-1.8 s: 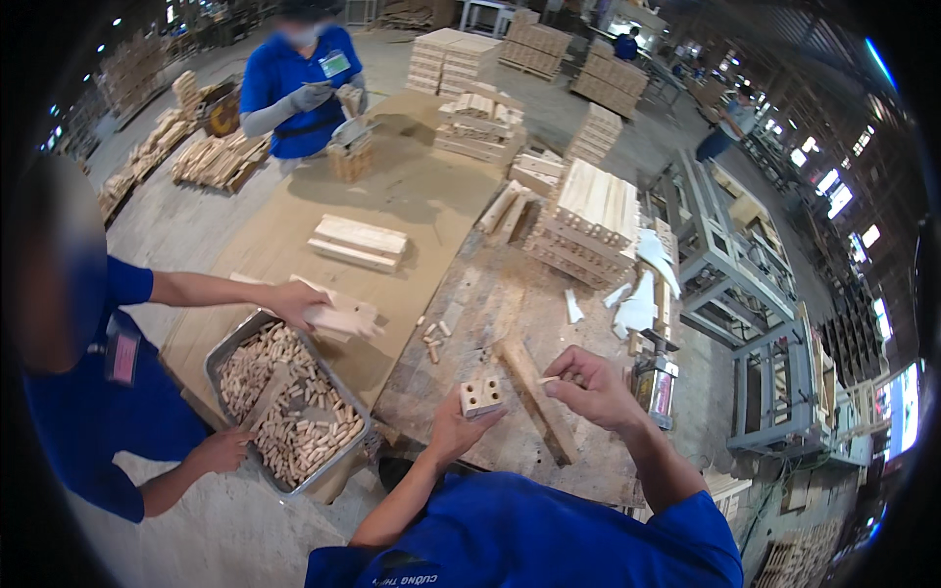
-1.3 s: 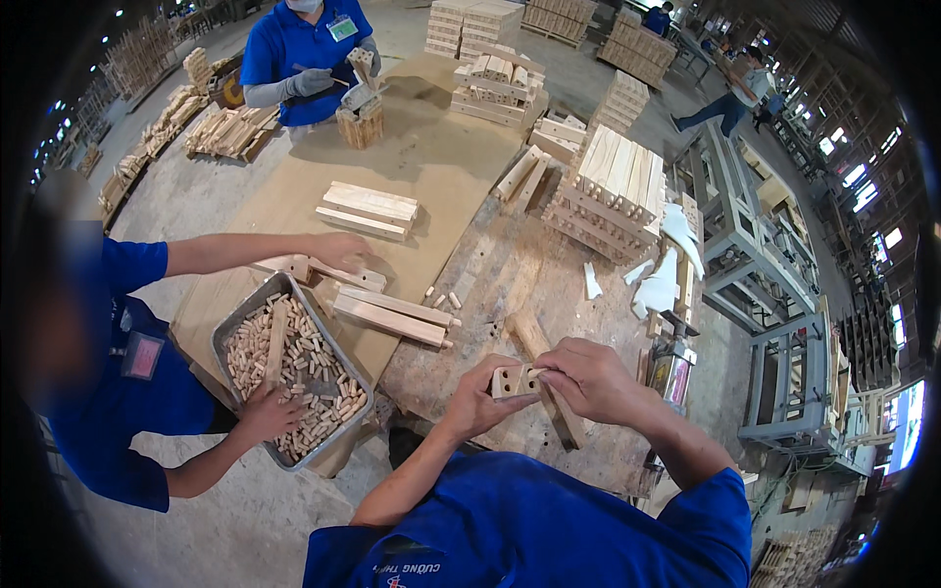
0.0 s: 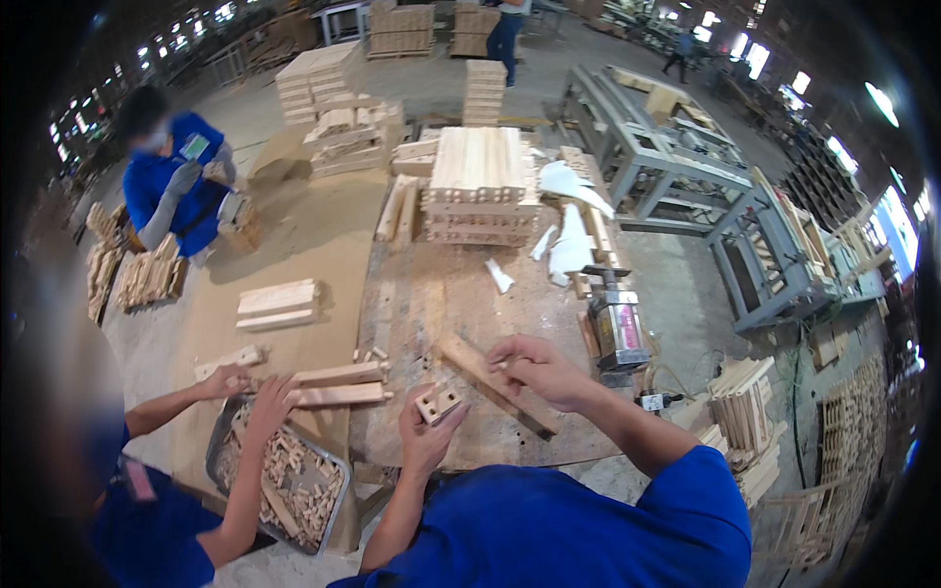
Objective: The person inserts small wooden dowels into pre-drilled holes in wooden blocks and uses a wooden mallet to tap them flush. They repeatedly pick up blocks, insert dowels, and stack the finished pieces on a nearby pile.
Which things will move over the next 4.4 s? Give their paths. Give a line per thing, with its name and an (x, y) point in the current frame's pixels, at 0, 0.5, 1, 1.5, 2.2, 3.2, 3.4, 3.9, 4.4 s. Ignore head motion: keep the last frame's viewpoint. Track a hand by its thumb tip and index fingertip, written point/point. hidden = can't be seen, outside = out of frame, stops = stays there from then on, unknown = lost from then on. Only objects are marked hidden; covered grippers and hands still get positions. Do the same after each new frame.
pair of drilled wooden blocks: (438, 404) (445, 401) (447, 400) (447, 399) (447, 400) (462, 400) (465, 399) (451, 394) (453, 392)
small wooden dowel: hidden (493, 389) (492, 380) (505, 373) (469, 344) (461, 384) stops
left hand: (464, 409)/(441, 390) (472, 405)/(446, 385) (472, 405)/(448, 385) (468, 401)/(448, 385) (470, 402)/(445, 386) (483, 401)/(449, 384) (485, 400)/(453, 382) (471, 393)/(443, 379) (471, 391)/(442, 380)
right hand: (503, 369)/(491, 361) (495, 388)/(484, 385) (496, 374)/(494, 372) (506, 354)/(505, 358) (463, 351)/(460, 344) (471, 389)/(475, 379) (475, 389)/(482, 379) (521, 382)/(514, 379) (472, 420)/(475, 406)

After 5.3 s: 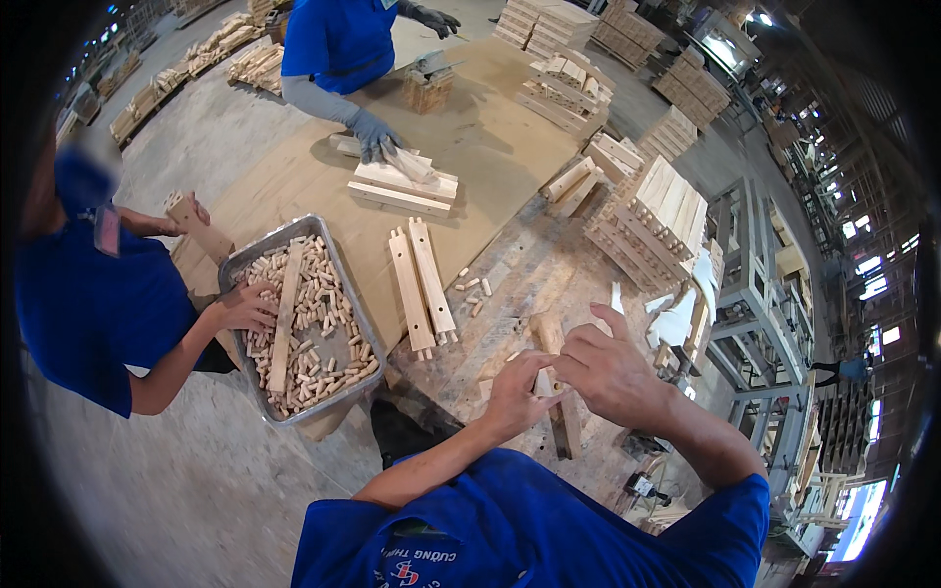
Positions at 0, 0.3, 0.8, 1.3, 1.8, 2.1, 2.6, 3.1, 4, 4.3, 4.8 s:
flat wooden mallet stick: (557, 390) (557, 390) (557, 390) (557, 390) (557, 390) (557, 390) (557, 390) (557, 390) (557, 390) (557, 390) (553, 370)
pair of drilled wooden blocks: (545, 384) (550, 387) (516, 378) (562, 362) (549, 371) (523, 345) (537, 363) (540, 368) (499, 360) (495, 356) (516, 362)
left hand: (568, 394)/(559, 358) (563, 398)/(557, 363) (543, 380)/(537, 365) (572, 377)/(557, 343) (548, 385)/(537, 358) (539, 359)/(527, 337) (546, 380)/(535, 352) (551, 382)/(544, 349) (521, 360)/(522, 344) (512, 367)/(509, 337) (532, 380)/(531, 346)
right hand: (575, 381)/(564, 368) (568, 394)/(557, 381) (545, 377)/(543, 373) (377, 357)/(382, 351) (340, 369)/(342, 370) (314, 386)/(326, 369) (589, 394)/(591, 382) (575, 391)/(569, 375) (527, 374)/(537, 361) (549, 380)/(554, 369) (552, 417)/(566, 411)

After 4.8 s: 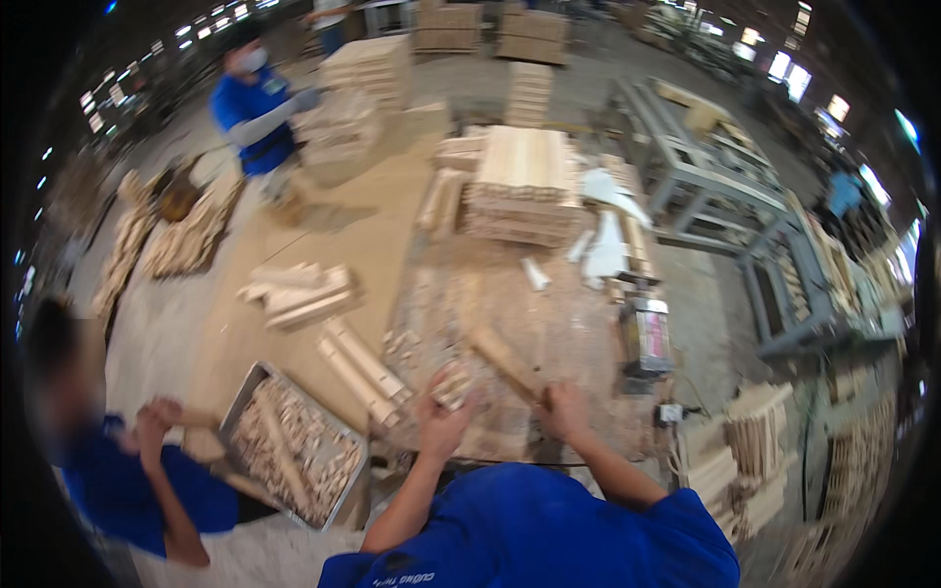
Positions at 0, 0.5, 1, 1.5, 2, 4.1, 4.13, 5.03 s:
flat wooden mallet stick: (512, 367) (598, 267) (626, 318) (502, 419) (485, 403) (521, 323) (520, 322) (550, 329)
pair of drilled wooden blocks: (451, 388) (458, 392) (464, 393) (456, 408) (464, 404) (485, 370) (488, 366) (484, 374)
left hand: (475, 393)/(456, 368) (483, 398)/(463, 366) (483, 399)/(467, 369) (488, 398)/(472, 368) (490, 400)/(477, 370) (469, 349)/(486, 342) (469, 349)/(485, 340) (469, 349)/(484, 348)
right hand: (537, 406)/(546, 394) (577, 418)/(595, 365) (584, 455)/(600, 393) (564, 470)/(561, 425) (563, 464)/(566, 415) (558, 401)/(568, 376) (563, 399)/(572, 372) (581, 398)/(601, 385)

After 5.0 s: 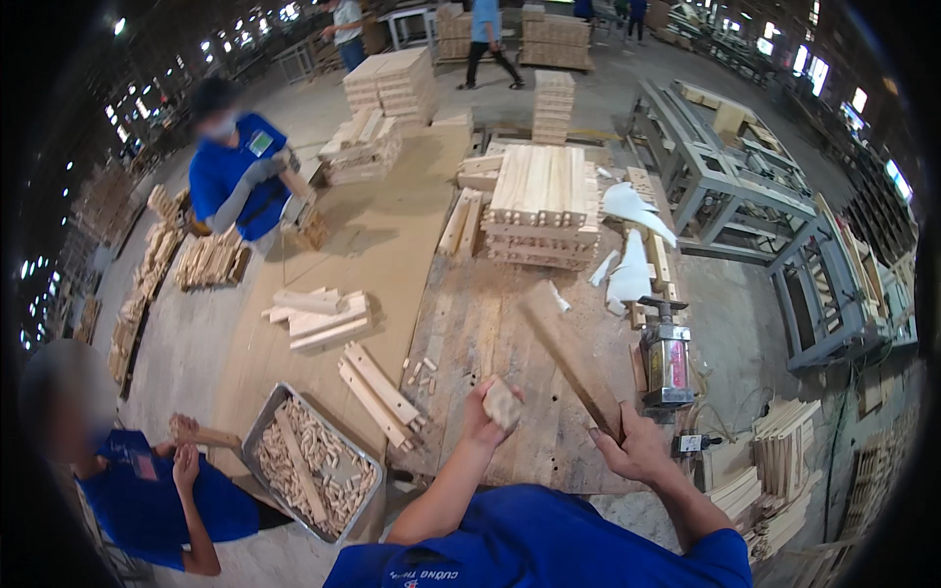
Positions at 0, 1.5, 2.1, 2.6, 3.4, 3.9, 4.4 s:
flat wooden mallet stick: (570, 360) (555, 413) stops
pair of drilled wooden blocks: (501, 404) (520, 404) (622, 185) (597, 182) (590, 195) stops
left hand: (487, 378)/(503, 378) (562, 391)/(567, 380) (495, 185)/(486, 182) (496, 190)/(491, 189) (497, 185)/(495, 184) (502, 197)/(494, 184) (503, 196)/(500, 182)
right hand: (595, 436)/(617, 422) (586, 377)/(574, 356) (613, 217)/(636, 220) (586, 204)/(608, 207) (580, 180)/(594, 166) (582, 182)/(600, 169) (583, 186)/(592, 174)

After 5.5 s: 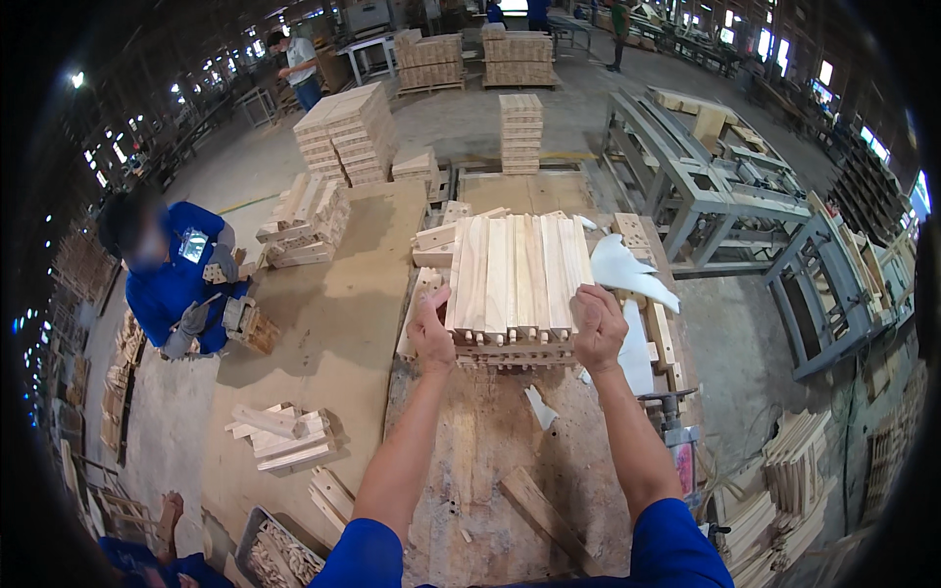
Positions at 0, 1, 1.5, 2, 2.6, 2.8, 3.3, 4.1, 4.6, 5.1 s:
flat wooden mallet stick: (548, 520) (548, 520) (548, 520) (548, 520) (548, 520) (548, 520) (548, 520) (548, 520) (548, 520) (548, 499)
pair of drilled wooden blocks: (335, 500) (335, 500) (335, 500) (335, 500) (341, 531) (346, 528) (378, 543) (398, 556) (431, 573) (450, 554)
left hand: (422, 294)/(445, 286) (424, 312)/(450, 298) (449, 308)/(454, 290) (443, 305)/(445, 291) (361, 509)/(320, 509) (374, 502)/(322, 492) (401, 517)/(374, 497) (403, 511)/(407, 497) (465, 523)/(454, 513) (415, 490)/(426, 488)
right hand: (587, 302)/(581, 294) (569, 355)/(597, 305) (583, 346)/(590, 330) (577, 340)/(591, 312) (528, 534)/(527, 515) (462, 552)/(456, 534) (424, 540)/(415, 525) (454, 556)/(447, 528) (543, 528)/(547, 501) (559, 543)/(572, 519)

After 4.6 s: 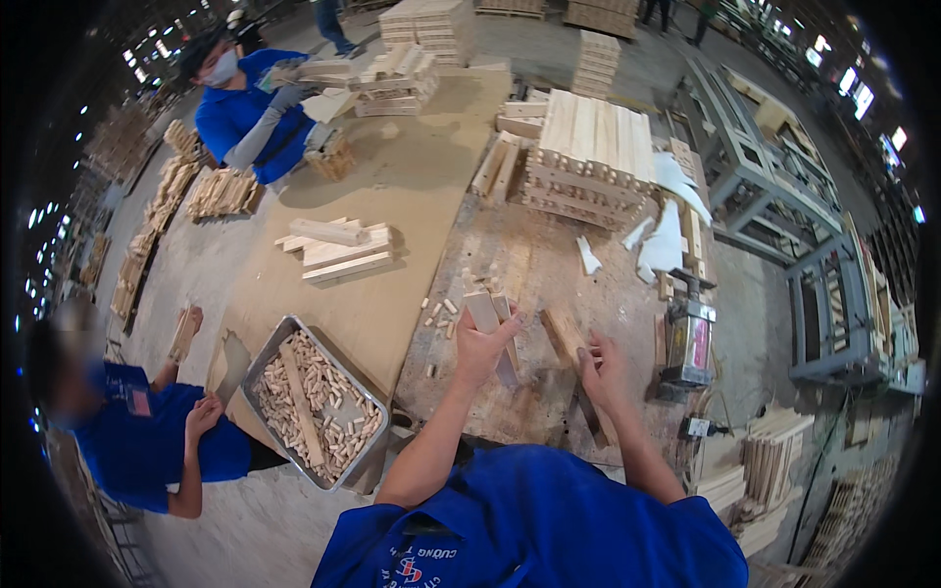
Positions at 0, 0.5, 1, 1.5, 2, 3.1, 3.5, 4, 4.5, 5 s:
flat wooden mallet stick: (576, 375) (575, 352) (724, 399) (661, 293) (660, 302) (635, 291) (627, 297) (709, 291) (630, 305) (680, 291)
pair of drilled wooden blocks: (494, 332) (503, 326) (522, 291) (504, 291) (560, 310) (568, 318) (567, 321) (575, 324) (572, 329) (558, 321)
left hand: (518, 317)/(509, 306) (475, 282)/(483, 286) (484, 265)/(511, 264) (471, 253)/(487, 255) (584, 319)/(559, 296) (588, 329)/(571, 305) (588, 328)/(573, 306) (594, 334)/(578, 312) (593, 332)/(577, 309) (578, 334)/(565, 315)
right hand: (573, 362)/(582, 334) (579, 393)/(594, 371) (640, 372)/(655, 338) (647, 366)/(671, 329) (656, 371)/(675, 340) (677, 377)/(681, 334) (661, 377)/(671, 355) (663, 375)/(679, 353) (651, 380)/(671, 368) (670, 365)/(672, 357)

